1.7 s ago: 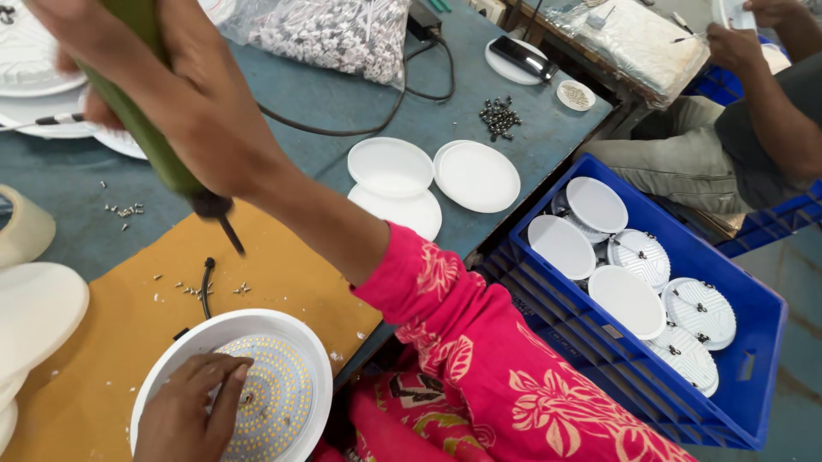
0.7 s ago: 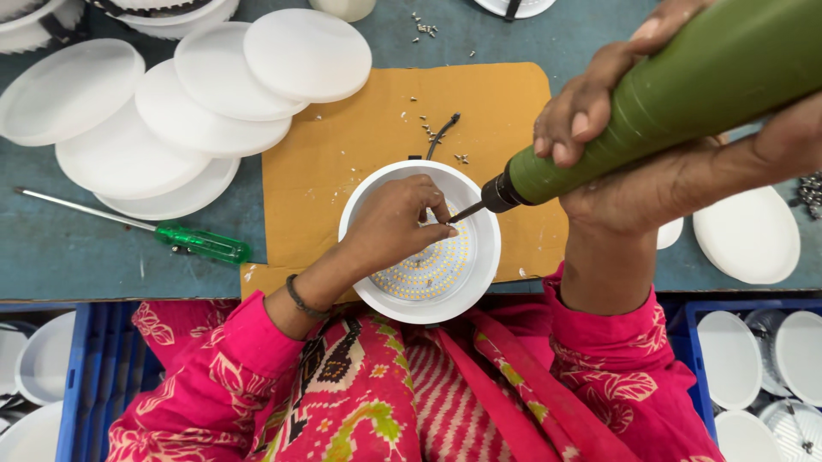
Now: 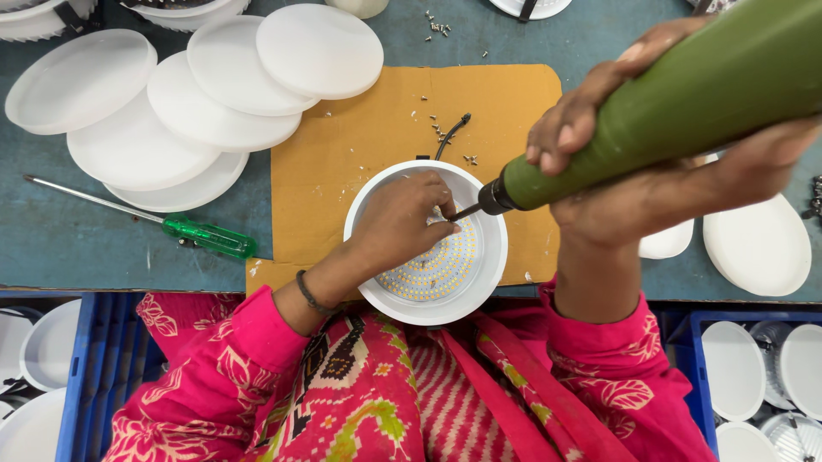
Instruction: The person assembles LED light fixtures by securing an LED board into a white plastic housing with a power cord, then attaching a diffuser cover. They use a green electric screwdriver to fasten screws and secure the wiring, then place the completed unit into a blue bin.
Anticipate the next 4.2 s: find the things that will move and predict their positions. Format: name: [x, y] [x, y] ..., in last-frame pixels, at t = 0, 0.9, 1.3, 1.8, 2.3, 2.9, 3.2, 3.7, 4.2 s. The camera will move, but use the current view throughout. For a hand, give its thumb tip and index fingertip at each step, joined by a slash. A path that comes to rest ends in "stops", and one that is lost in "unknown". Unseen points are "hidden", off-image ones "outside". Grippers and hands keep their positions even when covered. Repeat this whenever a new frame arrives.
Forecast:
green electric screwdriver: [668, 109] [604, 95] [603, 100] [657, 171] [638, 214] [639, 274] [641, 293] [641, 288] [638, 255]
left hand: [453, 230]/[446, 220] [445, 247]/[444, 212] [444, 251]/[445, 206] [423, 262]/[427, 253] [416, 275]/[411, 274] [454, 295]/[446, 286] [463, 309]/[454, 285] [465, 305]/[460, 286] [437, 281]/[454, 283]
right hand: [811, 166]/[633, 100] [653, 126]/[554, 82] [625, 144]/[532, 101] [818, 197]/[673, 124] [793, 251]/[679, 165] [684, 302]/[689, 282] [717, 309]/[679, 297] [759, 287]/[671, 282] [797, 344]/[624, 228]

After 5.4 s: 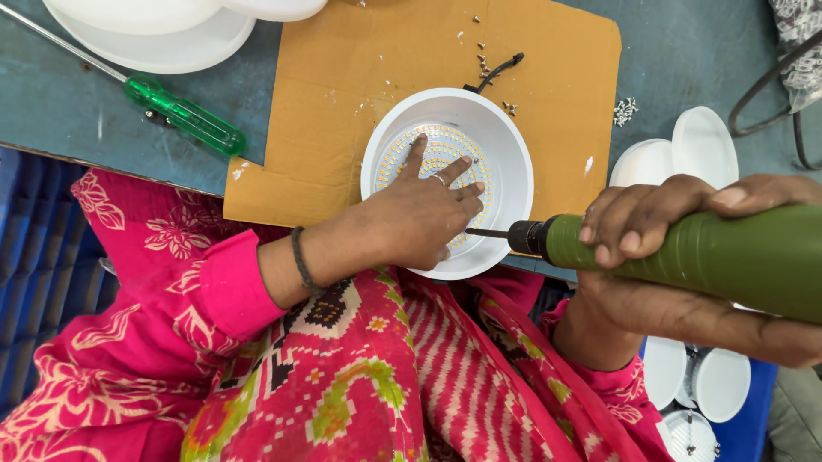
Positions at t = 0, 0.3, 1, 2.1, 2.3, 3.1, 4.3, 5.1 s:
green electric screwdriver: [700, 254] [709, 246] [722, 186] outside outside outside [688, 196] [682, 208]
left hand: [433, 248]/[469, 203] [439, 230]/[445, 233] [425, 162]/[404, 150] [408, 159]/[418, 135] [407, 161]/[415, 135] [409, 151]/[427, 123] [416, 212]/[406, 206] [427, 223]/[411, 220]
right hand: outside/[712, 210] outside/[754, 208] outside outside outside outside outside/[746, 195] outside/[727, 222]

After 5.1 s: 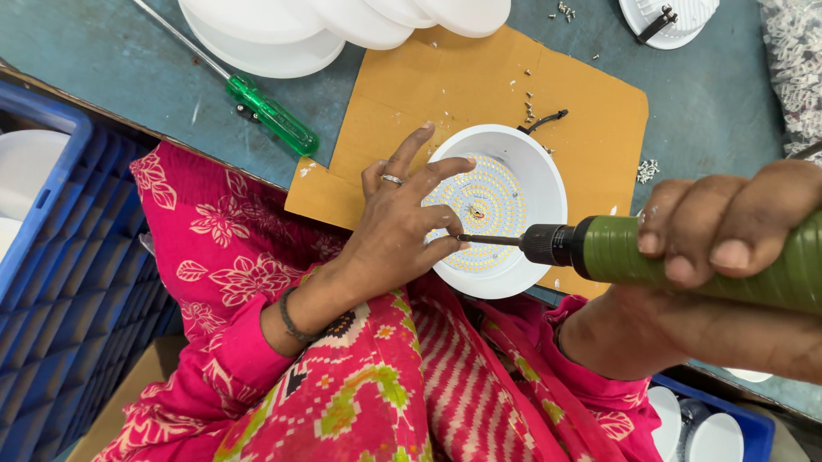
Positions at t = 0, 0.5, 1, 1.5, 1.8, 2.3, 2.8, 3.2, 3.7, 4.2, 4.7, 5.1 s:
green electric screwdriver: [700, 259] [667, 215] [657, 195] [654, 192] [670, 199] [742, 71] [692, 73] [692, 82] [676, 86] [705, 84] [784, 167] [775, 167]
left hand: [462, 247]/[450, 242] [440, 270]/[442, 231] [452, 269]/[448, 223] [462, 274]/[468, 192] [462, 272]/[463, 188] [465, 256]/[474, 214] [464, 259]/[472, 216] [463, 263]/[473, 218] [463, 262]/[475, 215] [459, 261]/[472, 219] [463, 264]/[478, 219] [461, 261]/[479, 219]
right hand: outside/[738, 276] outside/[666, 179] outside/[638, 169] outside/[611, 163] outside/[612, 188] outside/[745, 36] outside/[699, 36] outside/[706, 40] outside/[698, 43] outside/[694, 65] outside/[814, 140] outside/[793, 137]

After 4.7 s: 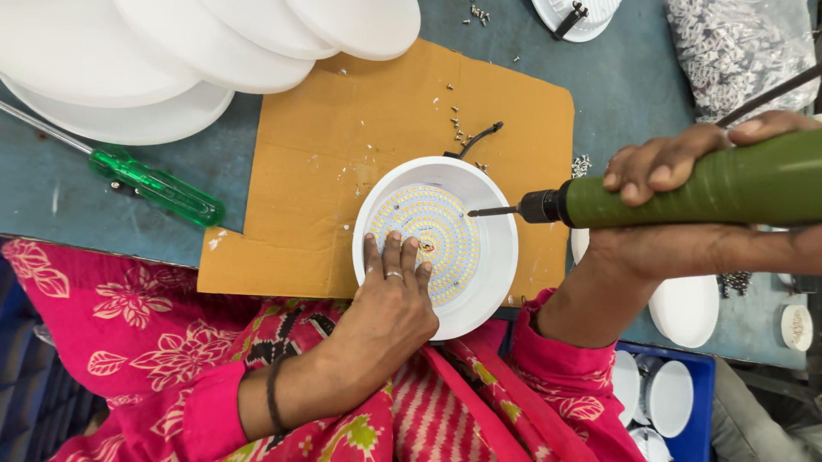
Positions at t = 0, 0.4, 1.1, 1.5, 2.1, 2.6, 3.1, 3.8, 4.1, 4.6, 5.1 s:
green electric screwdriver: [694, 190] [685, 195] [669, 198] [690, 236] [674, 320] [663, 332] [705, 246] [687, 48] stops
white housing with LED board: [435, 248] [435, 248] [438, 246] [440, 248] [442, 245] [443, 245] [442, 247] [437, 250] [441, 233] outside [51, 259]
round white diffuser cover: [353, 19] [353, 19] [353, 19] [353, 19] [353, 19] [353, 19] [353, 19] [353, 19] [353, 19] outside outside
left hand: [410, 304]/[418, 254] [407, 304]/[418, 255] [410, 303]/[418, 252] [414, 303]/[419, 257] [416, 305]/[422, 260] [418, 307]/[420, 259] [412, 302]/[423, 259] [408, 174]/[391, 160] [394, 180]/[405, 152] outside outside
right hand: outside/[716, 157] [820, 261]/[698, 158] outside/[695, 168] outside/[740, 192] outside/[738, 285] [818, 458]/[724, 311] outside/[778, 202] [488, 279]/[551, 235] [560, 251]/[595, 192] outside outside

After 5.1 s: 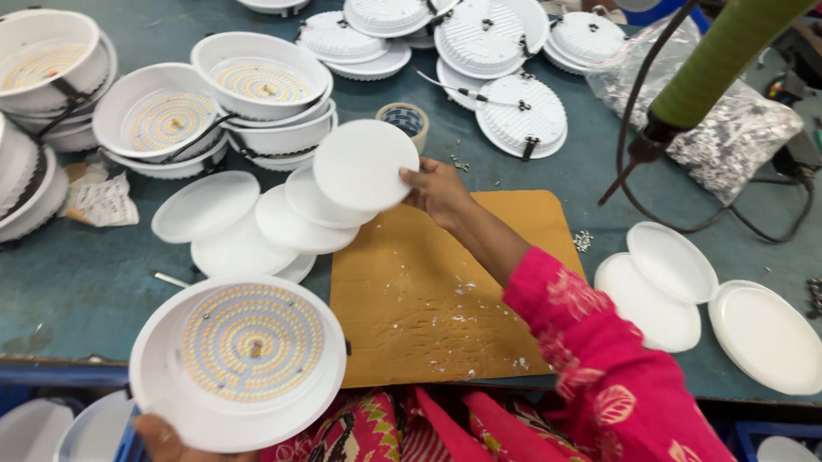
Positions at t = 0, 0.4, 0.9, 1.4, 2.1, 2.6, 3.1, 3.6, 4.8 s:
white housing with LED board: [239, 362] [251, 331] [484, 296] [496, 302] [465, 292] [477, 298] [460, 292] [448, 281] [420, 252]
round white diffuser cover: [366, 166] [486, 331] [491, 334] [506, 332] [471, 290] [485, 304] [468, 286] [458, 276] [423, 255]
left hand: [140, 409]/[167, 321] [159, 368]/[190, 294] [461, 316]/[449, 283] [503, 355]/[460, 266] [461, 282]/[419, 234] [470, 301]/[434, 244] [439, 264]/[421, 233] [433, 245]/[421, 222] [421, 229]/[409, 229]
right hand: [391, 160]/[389, 151] [517, 313]/[505, 290] [539, 338]/[539, 318] [532, 351]/[536, 323] [496, 280]/[509, 258] [509, 296]/[523, 279] [496, 278]/[504, 250] [481, 267]/[489, 236] [414, 301]/[401, 260]

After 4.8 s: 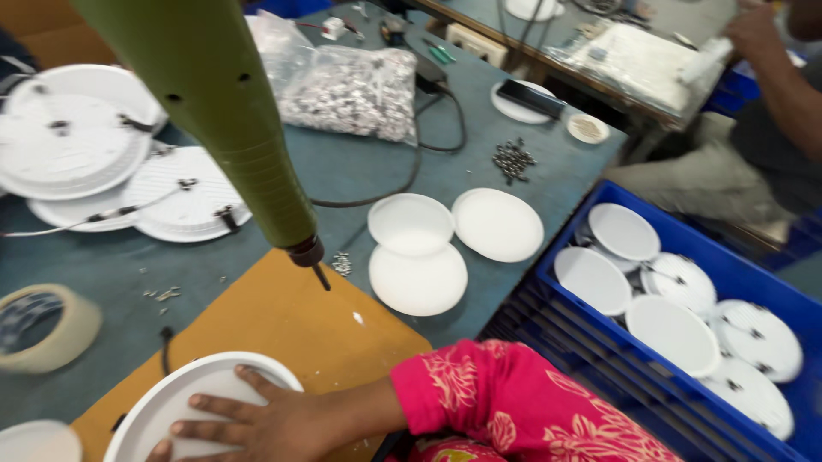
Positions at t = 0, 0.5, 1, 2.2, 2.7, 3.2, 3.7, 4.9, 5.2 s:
white housing with LED board: [205, 421] [205, 422] [204, 456] [224, 444] outside outside outside outside outside
round white diffuser cover: [208, 426] [205, 427] [207, 458] [224, 444] outside hidden hidden hidden hidden
left hand: [185, 398]/[176, 403] [210, 396]/[202, 396] [172, 435]/[172, 418] [182, 437]/[176, 430] outside outside outside outside outside
right hand: outside/[183, 461] outside outside outside outside outside outside [176, 435]/[151, 455] [207, 448]/[167, 432]

